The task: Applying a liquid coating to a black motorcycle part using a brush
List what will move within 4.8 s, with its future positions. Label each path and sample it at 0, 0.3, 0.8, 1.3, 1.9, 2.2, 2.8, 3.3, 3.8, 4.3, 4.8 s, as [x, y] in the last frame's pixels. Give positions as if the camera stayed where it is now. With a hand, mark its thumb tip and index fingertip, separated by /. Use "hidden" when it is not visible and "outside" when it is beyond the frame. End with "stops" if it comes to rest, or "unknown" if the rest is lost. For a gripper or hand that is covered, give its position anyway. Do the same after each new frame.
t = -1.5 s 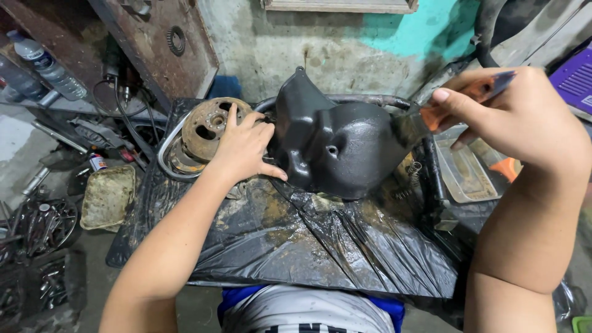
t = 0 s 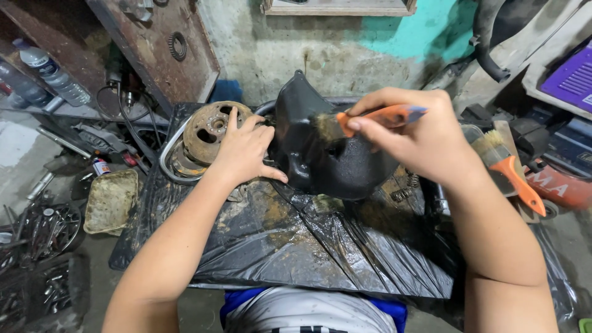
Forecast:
black plastic motorcycle cover: [334, 144] [333, 142] [336, 139] [334, 136] [335, 145] [334, 142] [335, 137] stops
orange and blue handled paintbrush: [365, 119] [331, 145] [304, 173] [317, 155] [406, 83] [406, 107] [430, 131] [410, 123] [398, 148] [412, 115] [396, 144]
left hand: [288, 181]/[268, 135] [288, 182]/[270, 131] [285, 184]/[268, 141] [285, 183]/[268, 141] [302, 166]/[276, 105] [295, 148]/[276, 96] [286, 143]/[278, 96] [308, 179]/[281, 103] [304, 172]/[282, 106] stops
right hand: [350, 124]/[353, 118] [320, 153]/[320, 146] [299, 182]/[302, 179] [310, 163]/[310, 156] [405, 74]/[403, 76] [427, 107]/[422, 107] [446, 112]/[436, 115] [429, 116]/[413, 96] [413, 147]/[403, 142] [432, 116]/[423, 106] [412, 143]/[405, 137]

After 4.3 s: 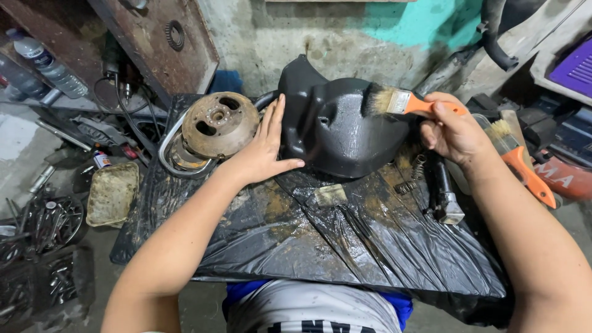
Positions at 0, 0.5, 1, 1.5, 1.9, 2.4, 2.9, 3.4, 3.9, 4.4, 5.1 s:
orange and blue handled paintbrush: [416, 105] [399, 135] [387, 148] [396, 121] [391, 126] [382, 139] [384, 146] [387, 136] [352, 122] [364, 115] [356, 114]
right hand: [437, 106]/[428, 96] [416, 134]/[409, 128] [399, 151]/[392, 142] [404, 127]/[402, 118] [398, 132]/[393, 121] [385, 148]/[377, 140] [390, 151]/[378, 146] [386, 152]/[372, 136] [360, 140]/[346, 124] [362, 129]/[350, 122] [352, 124]/[344, 124]

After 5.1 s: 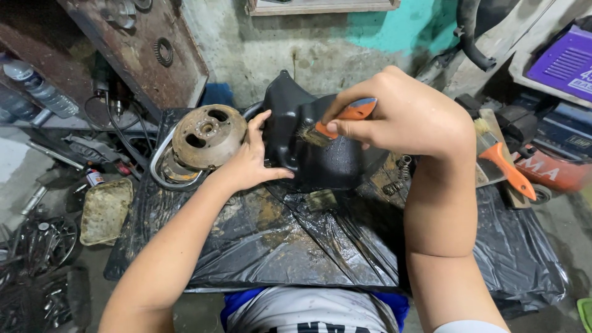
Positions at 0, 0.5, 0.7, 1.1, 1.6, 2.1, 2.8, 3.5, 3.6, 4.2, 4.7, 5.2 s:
orange and blue handled paintbrush: [338, 120] [364, 87] [366, 93] [413, 85] [394, 92] [349, 92] [369, 81] [379, 80] [372, 85] [383, 85] [362, 91] [377, 93]
left hand: [293, 174]/[269, 113] [293, 174]/[268, 112] [292, 176]/[269, 113] [293, 176]/[268, 112] [292, 177]/[268, 113] [293, 176]/[268, 113] [293, 175]/[266, 111] [293, 174]/[267, 112] [293, 174]/[267, 112] [294, 173]/[267, 111] [294, 174]/[268, 110] [290, 157]/[269, 110]
right hand: [334, 130]/[327, 131] [362, 85]/[353, 90] [355, 93]/[356, 103] [416, 85]/[406, 106] [394, 89]/[392, 109] [337, 88]/[348, 104] [358, 69]/[375, 84] [372, 72]/[377, 87] [365, 79]/[370, 92] [379, 77]/[382, 86] [354, 87]/[355, 101] [368, 83]/[372, 101]

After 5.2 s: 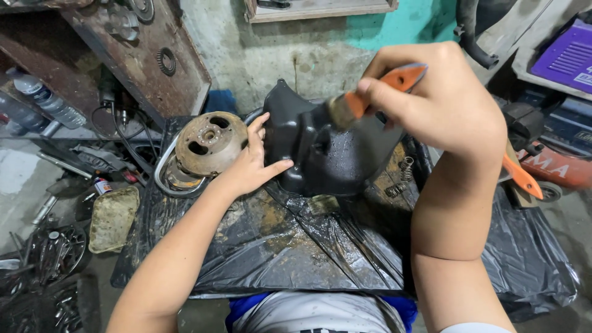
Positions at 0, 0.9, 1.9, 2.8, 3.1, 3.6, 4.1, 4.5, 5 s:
orange and blue handled paintbrush: [373, 95] [365, 96] [368, 102] [372, 109] [406, 99] [381, 100] [359, 86] [389, 69] [371, 79]
right hand: [363, 86]/[368, 103] [358, 90]/[358, 104] [361, 94]/[363, 109] [360, 104]/[367, 121] [405, 90]/[410, 115] [378, 92]/[376, 113] [350, 76]/[361, 94] [390, 54]/[393, 74] [362, 70]/[368, 82]

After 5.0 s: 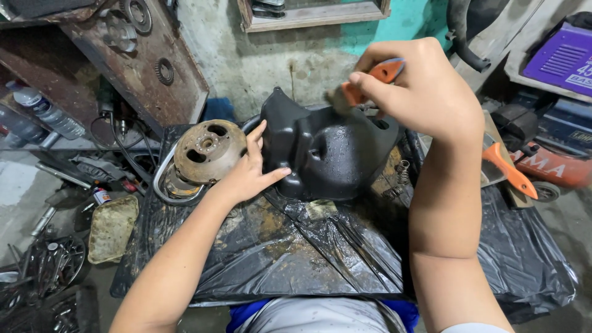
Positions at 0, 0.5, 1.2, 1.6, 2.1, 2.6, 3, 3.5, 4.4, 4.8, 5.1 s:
black plastic motorcycle cover: [323, 149] [322, 149] [323, 150] [321, 149] [317, 154] [318, 140] [337, 157] [338, 158] [338, 150] [339, 151] [338, 161]
orange and blue handled paintbrush: [364, 86] [325, 102] [380, 75] [355, 100] [358, 105] [394, 103] [369, 109] [351, 107] [331, 173] [312, 165] [306, 125]
left hand: [289, 169]/[262, 122] [288, 169]/[261, 121] [288, 169]/[262, 121] [285, 162]/[263, 121] [270, 153]/[273, 128] [270, 147]/[272, 136] [303, 189]/[312, 167] [263, 153]/[292, 154] [277, 168]/[287, 166] [276, 168]/[308, 173] [275, 168]/[297, 165]
right hand: [355, 77]/[361, 88] [314, 98]/[322, 101] [377, 77]/[385, 88] [343, 96]/[347, 108] [343, 96]/[347, 111] [382, 89]/[383, 103] [354, 101]/[360, 111] [332, 93]/[352, 112] [318, 194]/[320, 185] [300, 178]/[309, 173] [294, 143]/[297, 135]

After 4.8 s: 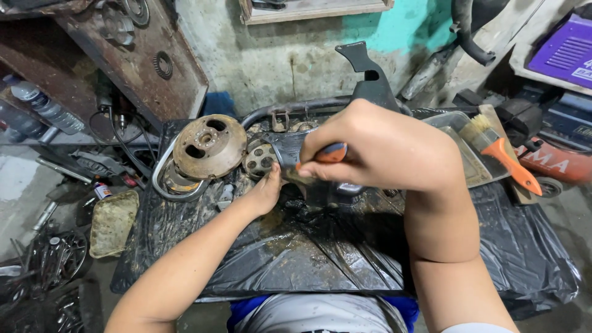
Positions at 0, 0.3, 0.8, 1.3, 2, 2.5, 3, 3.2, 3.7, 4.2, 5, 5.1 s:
black plastic motorcycle cover: [340, 147] [339, 157] [339, 145] [338, 162] [338, 147] [346, 136] [341, 153] [340, 154] [342, 148] [339, 149] [345, 145] [344, 146]
orange and blue handled paintbrush: [313, 163] [307, 122] [329, 179] [326, 142] [314, 164] [299, 174] [361, 114] [353, 127] [376, 151] [361, 162] [291, 200] hidden
left hand: [276, 164]/[309, 169] [276, 164]/[297, 161] [277, 166]/[276, 163] [276, 165]/[308, 163] [274, 167]/[310, 171] [270, 161]/[313, 173] [275, 159]/[311, 170] [277, 159]/[307, 161] [278, 162]/[310, 165] [278, 161]/[312, 178] [279, 165]/[301, 158] [280, 166]/[301, 158]
right hand: [300, 176]/[310, 171] [294, 141]/[297, 132] [323, 195]/[315, 191] [316, 159]/[308, 150] [304, 181]/[302, 172] [289, 190]/[292, 185] [342, 125]/[350, 124] [337, 141]/[339, 140] [359, 158]/[352, 164] [343, 173]/[350, 170] [301, 216]/[314, 209] [299, 217]/[303, 213]

